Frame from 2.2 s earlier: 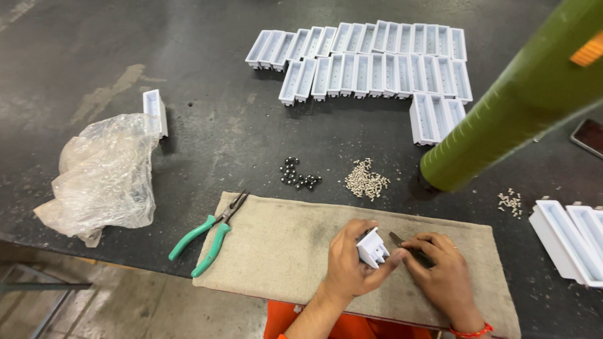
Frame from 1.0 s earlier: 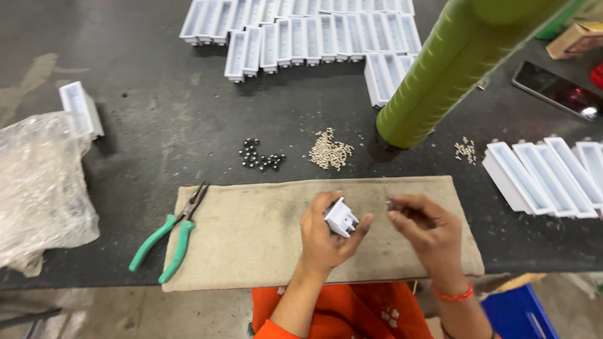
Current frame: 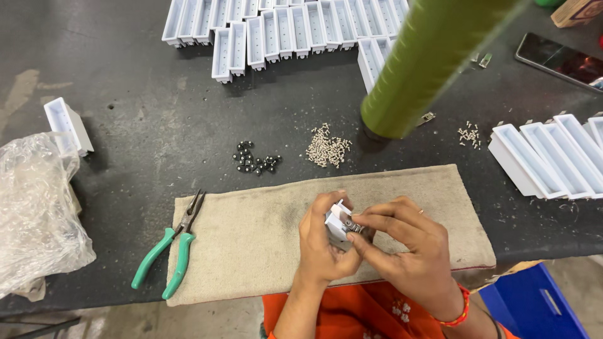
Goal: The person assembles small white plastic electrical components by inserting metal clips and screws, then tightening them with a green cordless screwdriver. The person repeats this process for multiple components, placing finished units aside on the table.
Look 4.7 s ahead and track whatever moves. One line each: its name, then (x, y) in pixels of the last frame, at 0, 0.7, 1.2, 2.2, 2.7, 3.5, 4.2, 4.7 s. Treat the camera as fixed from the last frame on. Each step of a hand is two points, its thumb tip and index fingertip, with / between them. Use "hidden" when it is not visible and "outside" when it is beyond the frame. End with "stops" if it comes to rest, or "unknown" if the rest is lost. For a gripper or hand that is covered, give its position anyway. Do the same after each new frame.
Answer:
white plastic housing: (340, 224) (338, 220) (340, 216) (342, 212) (335, 215) (344, 218) (351, 215) (351, 212)
green electric screwdriver: (424, 57) (424, 57) (424, 57) (424, 57) (424, 57) (524, 76) (530, 204) (518, 203)
small silver screw: hidden hidden (348, 146) (364, 212) (358, 215) (350, 220) (361, 216) (361, 214)
left hand: (356, 231)/(340, 193) (368, 218)/(340, 191) (370, 215)/(343, 189) (371, 215)/(342, 184) (366, 216)/(336, 181) (374, 217)/(343, 191) (379, 216)/(350, 187) (380, 216)/(349, 185)
right hand: (354, 239)/(357, 217) (375, 187)/(370, 177) (351, 146)/(351, 144) (376, 214)/(373, 198) (350, 219)/(345, 209) (464, 123)/(488, 90) (569, 216)/(541, 185) (515, 217)/(513, 176)

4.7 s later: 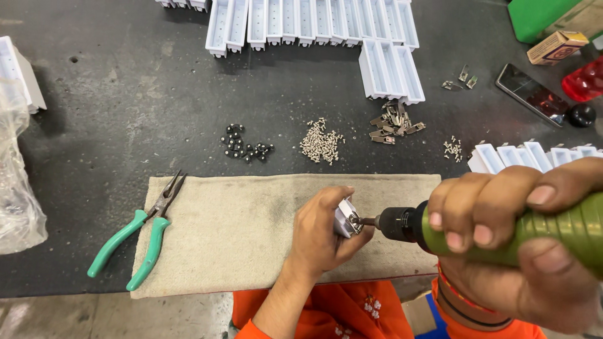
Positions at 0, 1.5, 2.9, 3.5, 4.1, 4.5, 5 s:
white plastic housing: (346, 218) (347, 207) (349, 204) (349, 212) (365, 271) outside (371, 298)
green electric screwdriver: (514, 229) (503, 219) (486, 205) (489, 220) outside (595, 84) (595, 84)
metal clip: (353, 221) (353, 210) (355, 206) (354, 214) (374, 264) (407, 338) (378, 290)
small silver screw: (355, 220) (357, 212) (359, 206) (358, 213) hidden hidden hidden
left hand: (372, 225)/(347, 191) (376, 210)/(350, 180) (378, 205)/(352, 175) (378, 218)/(353, 184) (392, 260)/(364, 232) outside/(402, 305) (402, 297)/(369, 255)
right hand: (541, 251)/(537, 210) (565, 245)/(565, 196) (538, 248)/(542, 194) (480, 229)/(499, 178) (553, 223)/(596, 191) outside/(425, 329) (443, 312)/(454, 296)

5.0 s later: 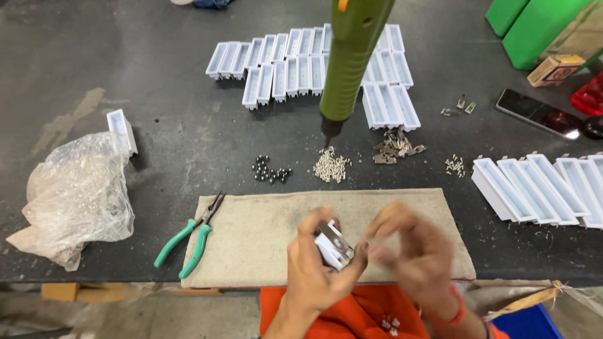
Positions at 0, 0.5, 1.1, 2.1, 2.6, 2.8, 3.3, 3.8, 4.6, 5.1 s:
white plastic housing: (333, 247) (325, 217) (325, 215) (330, 208) (327, 205) (326, 203) (327, 208) (323, 209) (327, 225) (317, 233)
green electric screwdriver: (351, 52) (356, 62) (445, 157) (421, 165) (404, 158) (397, 153) (364, 128) (342, 69) stops
metal clip: (338, 241) (325, 214) (316, 206) (312, 188) (308, 184) (305, 178) (308, 187) (305, 187) (371, 194) (426, 156)
small silver screw: hidden hidden (332, 215) (336, 207) (335, 206) (334, 203) (336, 207) hidden hidden hidden
left hand: (361, 249)/(328, 212) (345, 215)/(326, 196) (348, 213)/(325, 193) (351, 207)/(329, 186) (348, 205)/(329, 185) (347, 204)/(328, 182) (349, 206)/(330, 186) (347, 207)/(322, 186) (354, 226)/(321, 199) (340, 227)/(313, 208)
right hand: (378, 244)/(386, 233) (361, 15)/outside (477, 145)/(470, 116) (430, 192)/(459, 143) (474, 158)/(449, 149) (465, 144)/(443, 149) (435, 115)/(403, 85) (361, 215)/(379, 188) (379, 210)/(378, 200) (428, 168)/(426, 165)

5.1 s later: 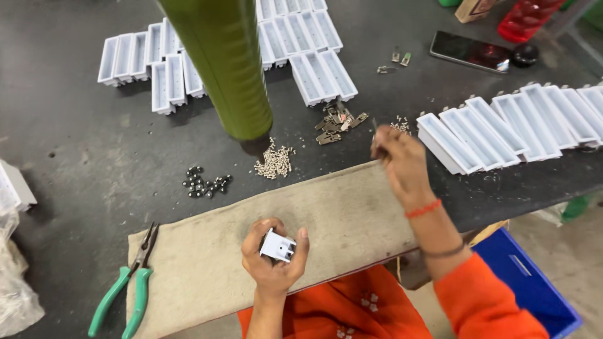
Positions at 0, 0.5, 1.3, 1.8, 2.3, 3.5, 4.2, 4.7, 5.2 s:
white plastic housing: (278, 247) (276, 235) (304, 225) (302, 224) (278, 230) (291, 232) (287, 230) (277, 234) (278, 235)
metal clip: (376, 129) (339, 171) (343, 208) (367, 181) (336, 171) stops
metal clip: hidden hidden hidden hidden (357, 122) (329, 209) (293, 232) (289, 235) (286, 237)
left hand: (303, 230)/(266, 222) (300, 225)/(267, 215) (327, 218)/(298, 209) (327, 219)/(295, 208) (302, 227)/(269, 213) (316, 228)/(280, 213) (304, 233)/(280, 210) (309, 230)/(268, 205) (308, 228)/(277, 209)
right hand: (382, 137)/(379, 134) (348, 183)/(348, 175) (349, 214)/(350, 204) (367, 189)/(369, 178) (358, 127)/(355, 112) (331, 228)/(332, 207) (295, 246)/(293, 225) (290, 248)/(290, 228) (318, 168)/(315, 170)

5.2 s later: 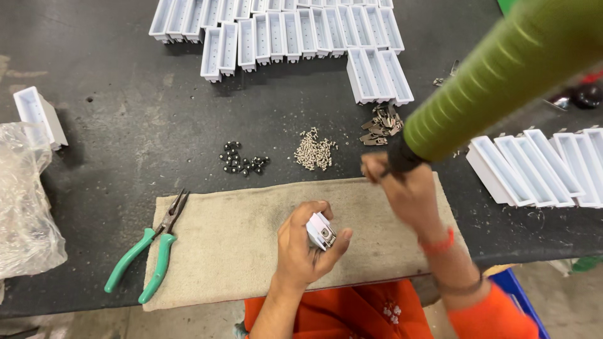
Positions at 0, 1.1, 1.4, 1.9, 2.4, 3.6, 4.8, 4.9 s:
white plastic housing: (319, 231) (326, 221) (325, 225) (328, 225) (330, 223) (339, 235) (327, 227) (328, 226)
green electric screwdriver: (490, 80) (490, 80) (490, 80) (490, 80) (490, 80) (490, 80) (491, 166) (489, 179)
metal clip: (327, 234) (340, 229) (341, 227) (346, 226) (347, 224) (360, 220) (362, 213) (362, 213)
small silver screw: hidden (370, 199) (347, 234) (348, 221) (346, 212) hidden hidden hidden
left hand: (351, 229)/(324, 203) (357, 223)/(325, 193) (356, 227)/(326, 192) (357, 223)/(327, 192) (357, 223)/(326, 192) (363, 235)/(337, 202) (354, 222)/(325, 200) (355, 221)/(326, 199)
right hand: (366, 169)/(362, 170) (365, 201)/(363, 190) (345, 235)/(339, 220) (340, 223)/(340, 212) (345, 213)/(342, 201) (364, 231)/(364, 217) (431, 189)/(427, 163) (425, 205)/(422, 175)

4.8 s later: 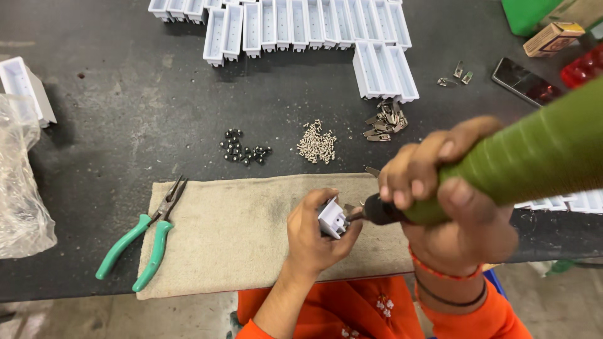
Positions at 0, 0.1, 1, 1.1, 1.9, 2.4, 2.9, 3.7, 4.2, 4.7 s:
white plastic housing: (334, 218) (334, 218) (319, 200) (323, 204) (322, 195) (339, 209) (309, 222) (336, 220) (340, 228) (341, 230)
green electric screwdriver: (504, 165) (499, 177) (448, 192) (454, 200) (505, 106) (528, 64) stops
metal clip: (350, 208) (350, 208) (350, 208) (350, 208) (350, 208) (350, 208) (350, 208) (350, 208) (365, 209) (365, 209)
left hand: (360, 216)/(333, 192) (361, 215)/(334, 191) (340, 195)/(319, 170) (344, 198)/(324, 175) (353, 188)/(325, 175) (360, 207)/(336, 183) (355, 242)/(354, 208) (366, 220)/(339, 199) (367, 228)/(337, 204) (369, 231)/(338, 207)
right hand: (456, 184)/(452, 157) (449, 200)/(445, 170) (397, 186)/(408, 150) (391, 198)/(403, 160) unknown

